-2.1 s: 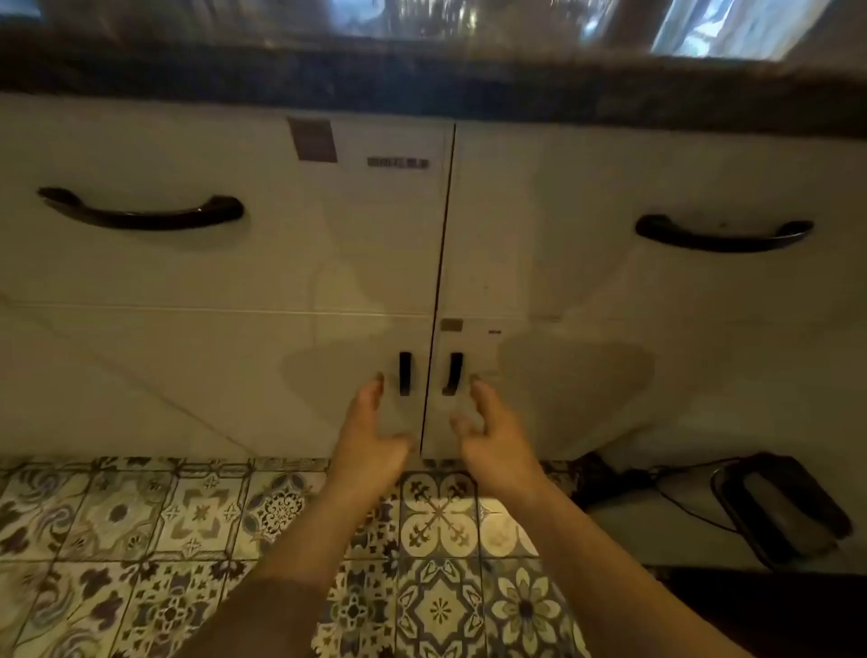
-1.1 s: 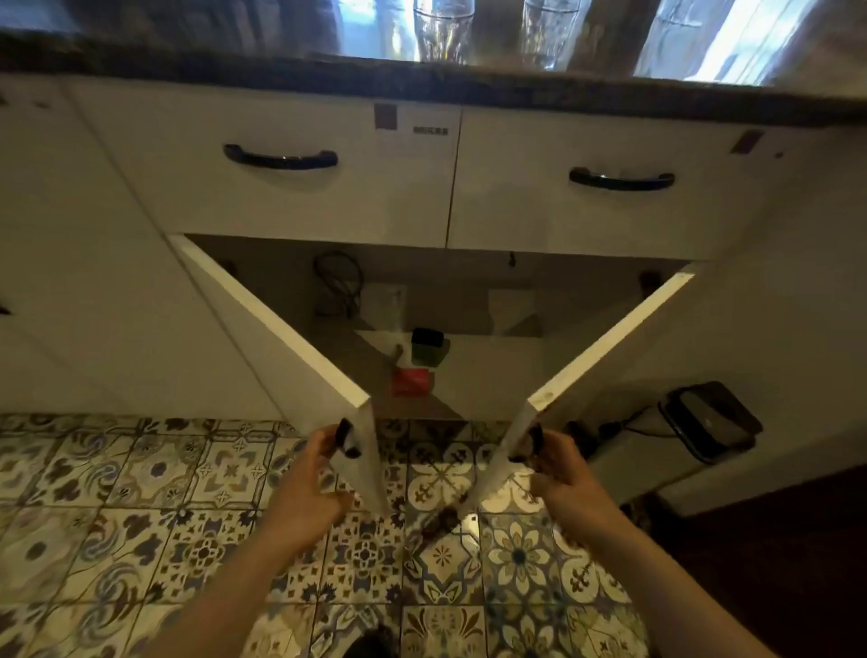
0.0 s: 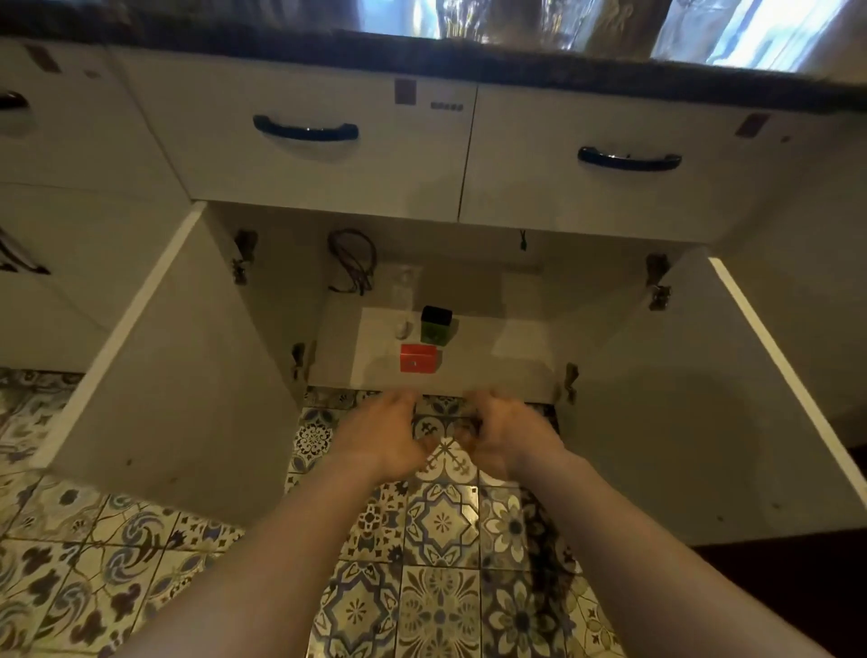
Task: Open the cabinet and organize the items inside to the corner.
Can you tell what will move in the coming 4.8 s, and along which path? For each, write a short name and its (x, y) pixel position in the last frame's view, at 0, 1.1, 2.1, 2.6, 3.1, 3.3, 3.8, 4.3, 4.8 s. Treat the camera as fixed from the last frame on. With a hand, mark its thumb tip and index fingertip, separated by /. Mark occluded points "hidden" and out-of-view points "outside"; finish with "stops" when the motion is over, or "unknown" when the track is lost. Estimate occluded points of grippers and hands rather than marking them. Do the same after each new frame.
small white pill bottle: (401, 328) (401, 328) (394, 328) (368, 319) (342, 309) (339, 309) (333, 304) stops
red box: (419, 358) (419, 358) (411, 358) (383, 352) (373, 344) (370, 345) (334, 332) (330, 331) (324, 324)
left hand: (439, 433)/(420, 384) (387, 351)/(381, 319) (394, 334)/(395, 319) unknown
right hand: (455, 429)/(462, 397) (420, 355)/(425, 331) (414, 359)/(411, 343) (380, 359)/(379, 333) (369, 351)/(370, 325) (366, 352)/(366, 326) (341, 332)/(336, 319) (335, 335)/(334, 312) (416, 320)/(425, 294)

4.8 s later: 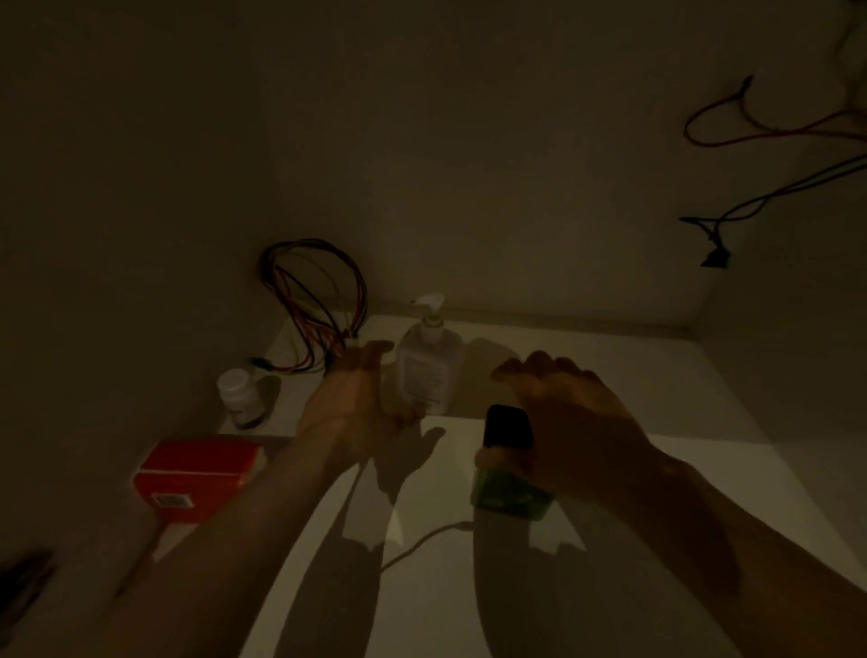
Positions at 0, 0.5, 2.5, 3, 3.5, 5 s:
green tin with black lid: (512, 464) (518, 457) (138, 494) (142, 503) (138, 509) (143, 493)
white pump bottle: (427, 364) (431, 357) (81, 617) (98, 606) (112, 598) (63, 629)
left hand: (421, 407)/(389, 338) (464, 364)/(400, 326) (180, 620)/(127, 569) (162, 598)/(84, 582) (176, 625)/(87, 617) outside/(562, 615)
right hand: (473, 450)/(494, 368) (512, 474)/(511, 401) (140, 523)/(157, 452) (140, 497)/(171, 467) (160, 492)/(190, 469) outside

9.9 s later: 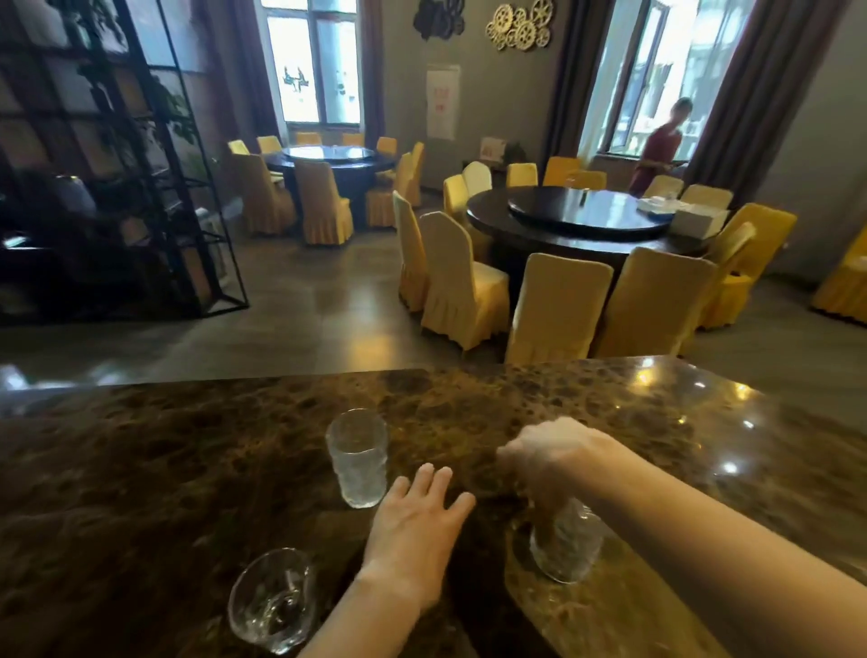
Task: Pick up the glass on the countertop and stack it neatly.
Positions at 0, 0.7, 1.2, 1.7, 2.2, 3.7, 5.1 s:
short clear glass: (274, 600) (274, 600) (274, 600) (274, 600) (274, 600) (282, 579) (282, 568)
short clear glass: (427, 514) (442, 479) (490, 474) (497, 477) (495, 483) outside outside
tall textured glass: (568, 537) (573, 492) (545, 580) (548, 580) (549, 577) (549, 577) (542, 577)
left hand: (439, 555)/(473, 479) (463, 472)/(413, 460) (519, 505)/(476, 445) (525, 510)/(475, 447) (364, 574)/(336, 514) (312, 603)/(309, 507) (392, 466)/(365, 405)
right hand: (538, 520)/(504, 468) (572, 541)/(595, 481) (540, 627)/(542, 551) (522, 644)/(534, 537) (485, 460)/(489, 407) outside/(263, 638) (528, 610)/(511, 508)

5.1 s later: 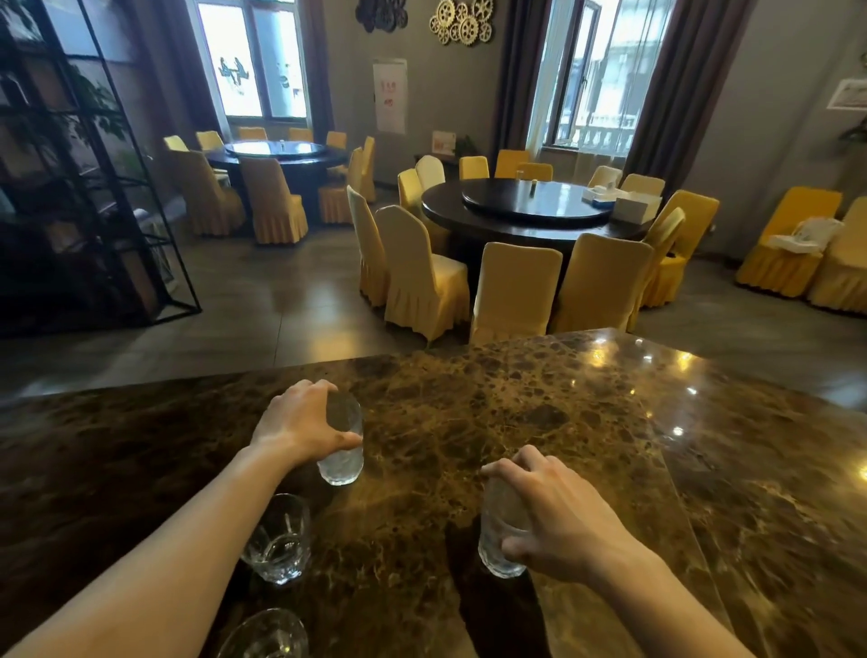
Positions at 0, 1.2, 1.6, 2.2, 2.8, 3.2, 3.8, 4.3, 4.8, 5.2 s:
short clear glass: (276, 539) (276, 539) (276, 539) (276, 539) (276, 539) (265, 547) (265, 551) (241, 562) outside outside
short clear glass: (264, 638) (264, 638) (264, 638) (264, 638) (264, 638) outside outside outside outside hidden
tall textured glass: (339, 438) (417, 483) (416, 481) (415, 479) (420, 465) stops
tall textured glass: (508, 522) (415, 618) (417, 612) (422, 615) (408, 649) stops
left hand: (366, 438)/(337, 386) (443, 488)/(417, 420) (442, 486)/(417, 419) (441, 486)/(411, 408) (276, 610)/(244, 564) outside/(294, 584) outside/(306, 598) outside/(267, 637) outside outside
right hand: (496, 543)/(477, 461) (402, 652)/(367, 539) (411, 648)/(368, 550) outside/(366, 543) (300, 535)/(280, 497) (295, 559)/(230, 500) (284, 554)/(228, 522) (267, 573)/(208, 522) outside/(191, 600) outside

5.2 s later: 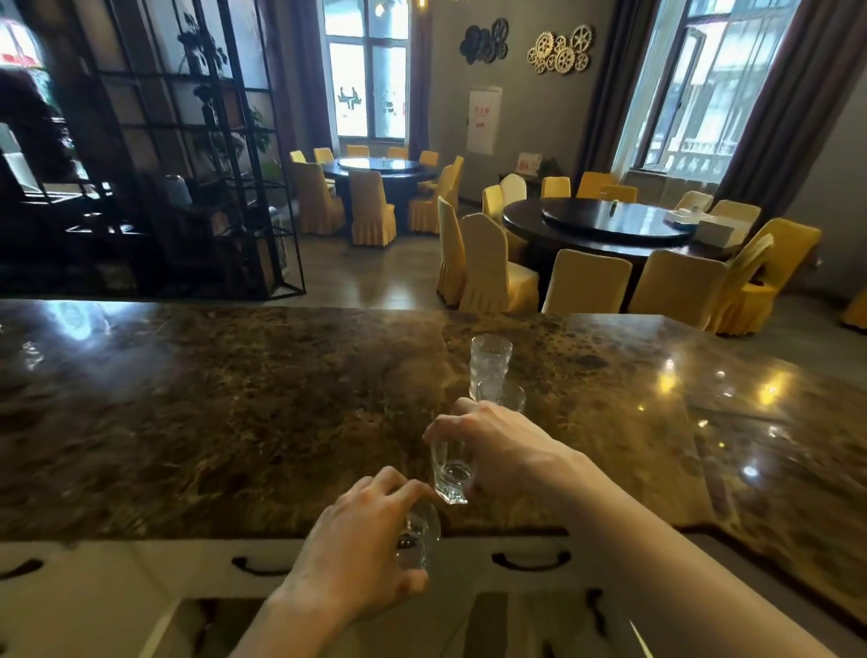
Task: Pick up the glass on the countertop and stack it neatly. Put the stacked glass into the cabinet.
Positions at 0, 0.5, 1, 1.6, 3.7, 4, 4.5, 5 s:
short clear glass: (454, 468) (439, 594) outside outside (378, 609) stops
short clear glass: (413, 536) (390, 645) outside outside (382, 647) stops
left hand: (436, 571)/(442, 483) outside/(419, 587) outside/(340, 655) outside (386, 657)/(377, 621) outside/(378, 621) (386, 644)/(373, 614) outside/(385, 643)
right hand: (465, 489)/(424, 429) (448, 626)/(407, 542) outside/(349, 622) outside (382, 615)/(370, 589) (380, 622)/(372, 585) (398, 624)/(403, 594) outside/(419, 642)

